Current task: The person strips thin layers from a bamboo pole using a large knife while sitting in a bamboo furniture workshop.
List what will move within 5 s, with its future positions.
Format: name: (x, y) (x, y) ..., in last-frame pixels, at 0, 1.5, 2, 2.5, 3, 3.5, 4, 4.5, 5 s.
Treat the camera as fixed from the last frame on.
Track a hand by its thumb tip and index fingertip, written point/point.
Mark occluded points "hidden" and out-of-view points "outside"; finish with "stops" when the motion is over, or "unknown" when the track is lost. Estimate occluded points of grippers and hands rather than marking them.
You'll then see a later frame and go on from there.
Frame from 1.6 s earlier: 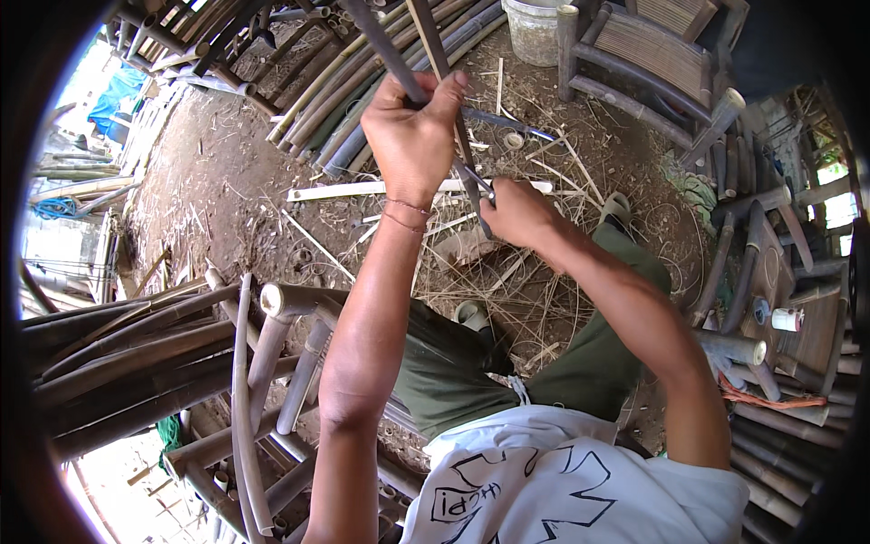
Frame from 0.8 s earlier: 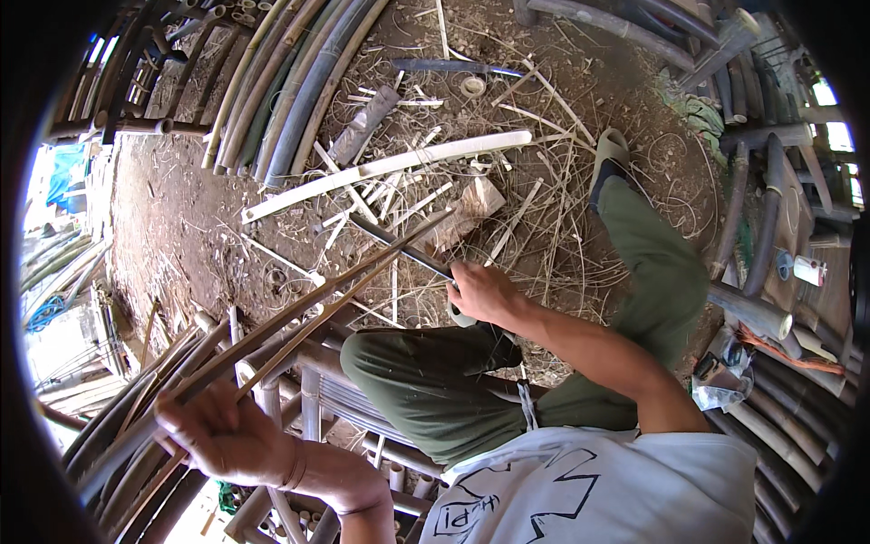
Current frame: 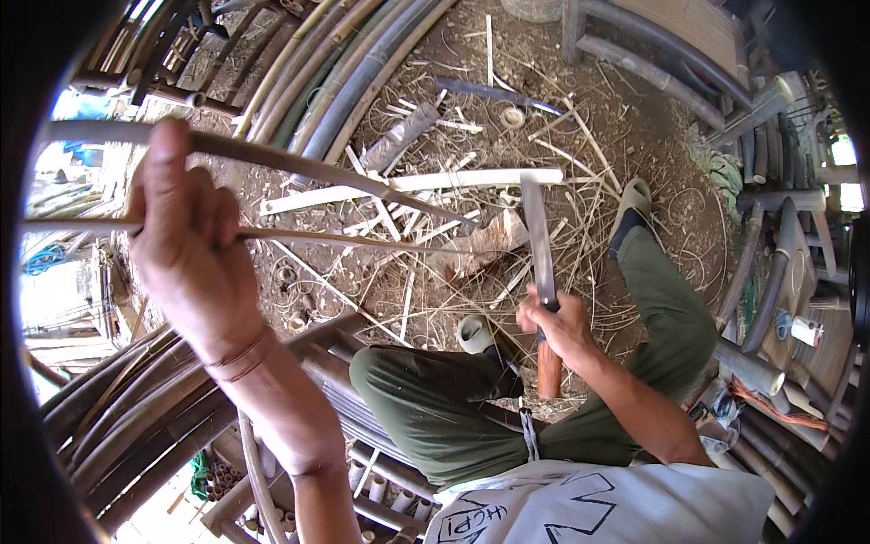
large knife with wooden handle: (544, 272) (471, 358) (424, 387) (448, 341) (488, 274) (479, 267) (489, 256) (487, 252) (526, 254)
long thin bamboo strip: (258, 155) (410, 462) (441, 441) (427, 411) (389, 282) (400, 282) (413, 272) (411, 273) (375, 200)
long thin bamboo strip: (265, 233) (355, 220) stops
left hand: (156, 154)/(180, 127) outside outside outside (267, 403)/(327, 347) (257, 346)/(289, 342) (271, 310)/(305, 311) (261, 312)/(301, 308) (242, 233)/(261, 233)
right hand: (525, 305)/(526, 286) (521, 412)/(521, 391) (478, 413)/(484, 392) (499, 365)/(507, 356) (507, 289)/(511, 291) (497, 280)/(503, 283) (500, 272)/(508, 279) (499, 266)/(508, 276) (527, 246)/(513, 249)

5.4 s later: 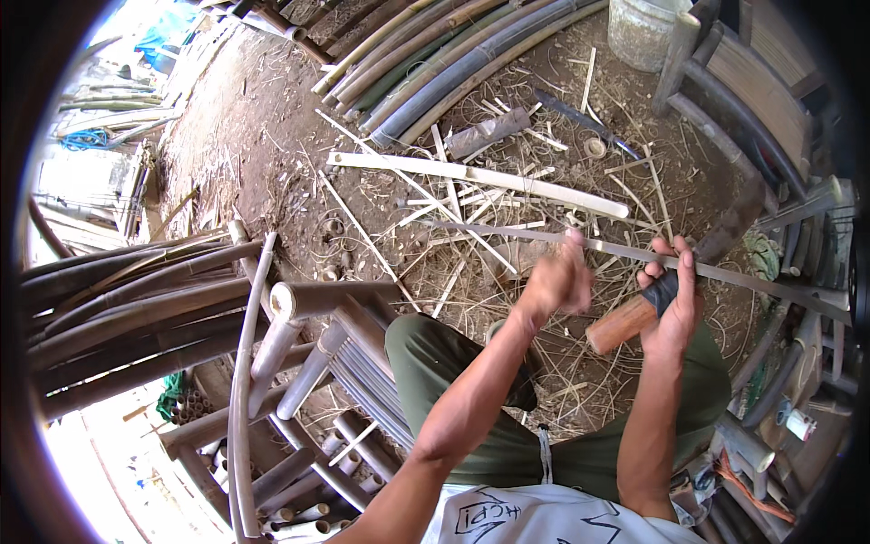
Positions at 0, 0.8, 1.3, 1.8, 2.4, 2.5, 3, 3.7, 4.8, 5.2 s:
large knife with wooden handle: (676, 279) (591, 267) (538, 270) (531, 273) (560, 277) (578, 283) (606, 285) (704, 232) (721, 125) (830, 174)
long thin bamboo strip: (625, 252) (465, 211) (487, 223) (482, 259) (489, 230) (488, 228) (463, 362) (632, 307) (573, 311) (576, 294)
left hand: (578, 241)/(576, 265) (351, 217)/(402, 218) (406, 230)/(441, 227) (381, 264)/(397, 279) (382, 235)/(429, 233) (391, 237)/(428, 226) (447, 385)/(477, 372) (549, 410)/(561, 379) (448, 468)/(450, 452) (438, 452)/(441, 438)
right hand: (692, 254)/(677, 235) (593, 278)/(588, 287) (551, 287)/(556, 294) (542, 283)/(547, 284) (563, 291)/(565, 304) (565, 290)/(563, 303) (594, 269)/(585, 276) (704, 312)/(722, 269) (737, 177)/(742, 181) (823, 140)/(799, 163)

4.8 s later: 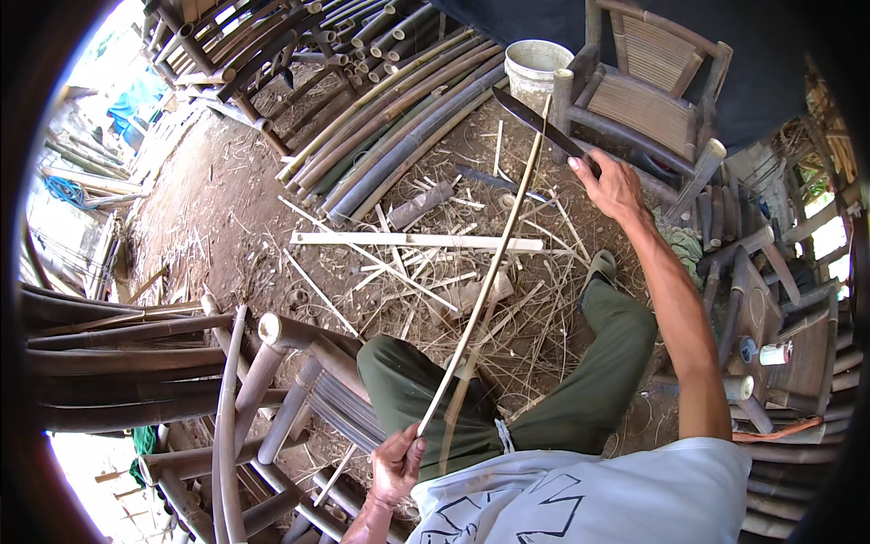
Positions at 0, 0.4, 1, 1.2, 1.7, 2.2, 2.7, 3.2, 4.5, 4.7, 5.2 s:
large knife with wooden handle: (555, 136) (664, 126) (438, 251) (464, 205) (535, 132) (563, 109) (407, 294) (536, 117) (553, 104) (625, 107) (368, 244)
long thin bamboo strip: (487, 286) (486, 274) (422, 282) (434, 296) (462, 305) (427, 296) (404, 316) (477, 323) (475, 311) (430, 307) (156, 181)
left hand: (421, 440)/(420, 425) (410, 426)/(410, 415) (408, 332)/(420, 315) (416, 365)/(426, 344) (405, 460)/(411, 438) (395, 424)/(415, 404) (388, 356)/(411, 331) (398, 485)/(422, 464) (408, 475)/(418, 448) (368, 469)/(374, 446) (112, 188)/(143, 171)
right hand: (569, 160)/(587, 166) (643, 106)/(641, 136) (457, 290)/(470, 292) (482, 243)/(495, 250) (556, 161)/(564, 168) (570, 145)/(575, 157) (432, 307)/(460, 293) (561, 144)/(577, 154) (575, 122)/(583, 139) (615, 93)/(606, 124) (348, 269)/(342, 270)

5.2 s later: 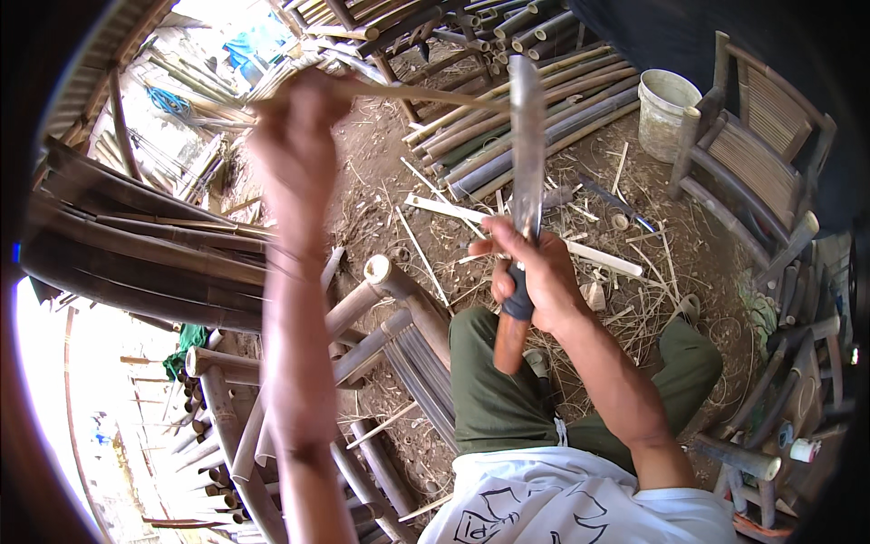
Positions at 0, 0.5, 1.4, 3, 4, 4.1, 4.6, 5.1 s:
large knife with wooden handle: (525, 211) (666, 222) (575, 234) (586, 206) (706, 154) (623, 184) (518, 309) (569, 232)
long thin bamboo strip: (353, 88) (566, 288) (554, 305) (558, 294) (529, 283) (532, 273) (542, 268) (552, 280)
left hand: (308, 75)/(334, 77) (558, 341)/(546, 299) (519, 374)/(525, 358) (516, 365)/(526, 344) (470, 402)/(478, 391) (498, 359)/(505, 347) (514, 335)/(528, 321) (510, 356)/(526, 343)
right hand: (506, 226)/(491, 228) (642, 214)/(638, 222) (582, 274)/(601, 269) (588, 257)/(600, 264) (711, 175)/(708, 194) (643, 228)/(647, 242) (551, 312)/(572, 304) (583, 271)/(597, 270)

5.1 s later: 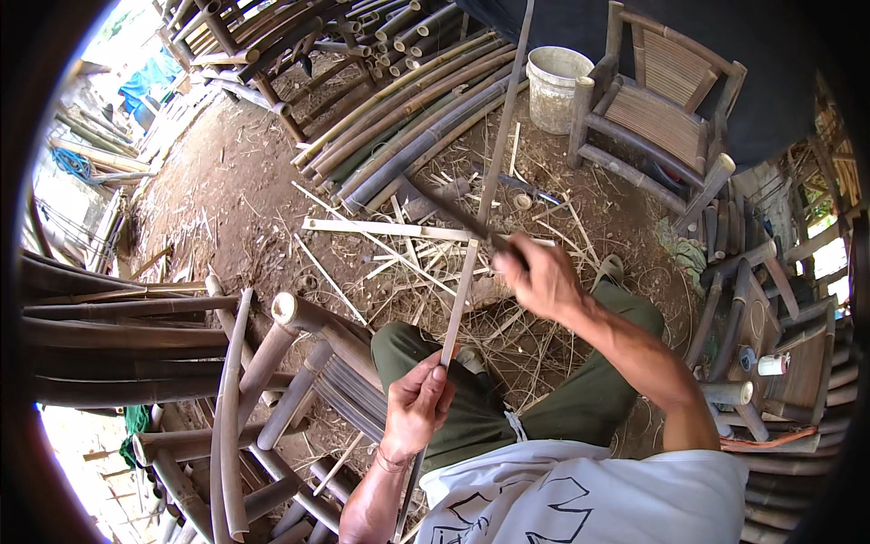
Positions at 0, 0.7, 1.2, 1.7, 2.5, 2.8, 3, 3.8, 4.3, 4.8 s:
large knife with wooden handle: (473, 224) (616, 83) (607, 92) (459, 232) (567, 134) (614, 105) (599, 131) (616, 182) (523, 271) (517, 275)
long thin bamboo strip: (465, 279) (513, 286) (452, 280) (447, 283) (500, 282) (523, 283) (520, 273) (125, 420) (318, 543) (355, 540)
left hand: (440, 368)/(453, 350) (401, 475)/(416, 469) (422, 409)/(429, 393) (445, 335)/(446, 318) (428, 439)/(430, 425) (419, 453)/(420, 447) (413, 452)/(415, 447) (179, 427)/(172, 407) outside/(308, 537) (340, 528)/(340, 520)
right hand: (496, 262)/(511, 257) (634, 116)/(638, 130) (626, 132)/(627, 147) (487, 273)/(509, 267) (589, 157)/(606, 166) (631, 130)/(646, 142) (622, 148)/(631, 155) (609, 166)/(609, 190) (512, 268)/(518, 282) (505, 267)/(514, 281)

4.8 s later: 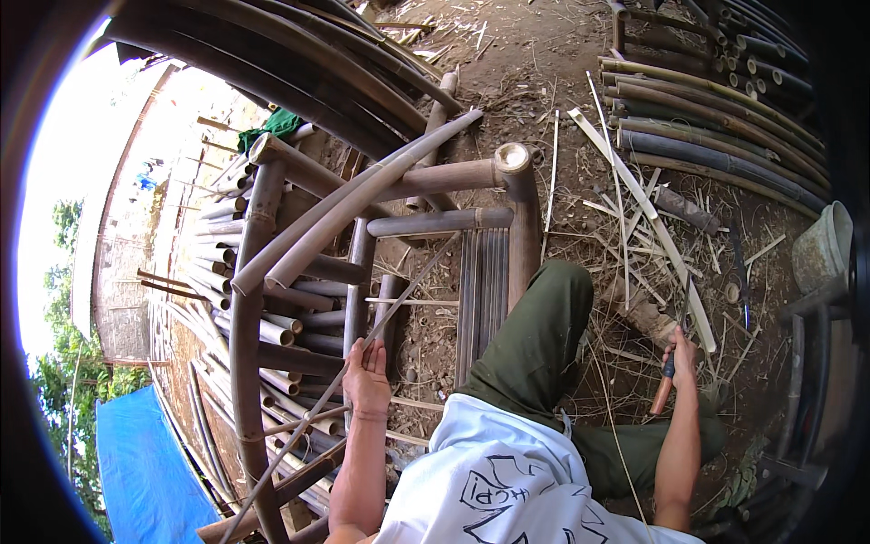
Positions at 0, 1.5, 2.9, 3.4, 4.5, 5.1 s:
large knife with wooden handle: (676, 340) (647, 334) stops
left hand: (352, 347)/(360, 341) (440, 295)/(446, 317) (511, 306)/(492, 309) (507, 302)/(488, 304) (588, 251)/(589, 242) (618, 245)/(603, 245)
right hand: (678, 325)/(670, 341) (629, 522)/(640, 525) (434, 507)/(423, 516) (418, 503)/(408, 509) (563, 451)/(611, 434) (634, 363)/(648, 362)

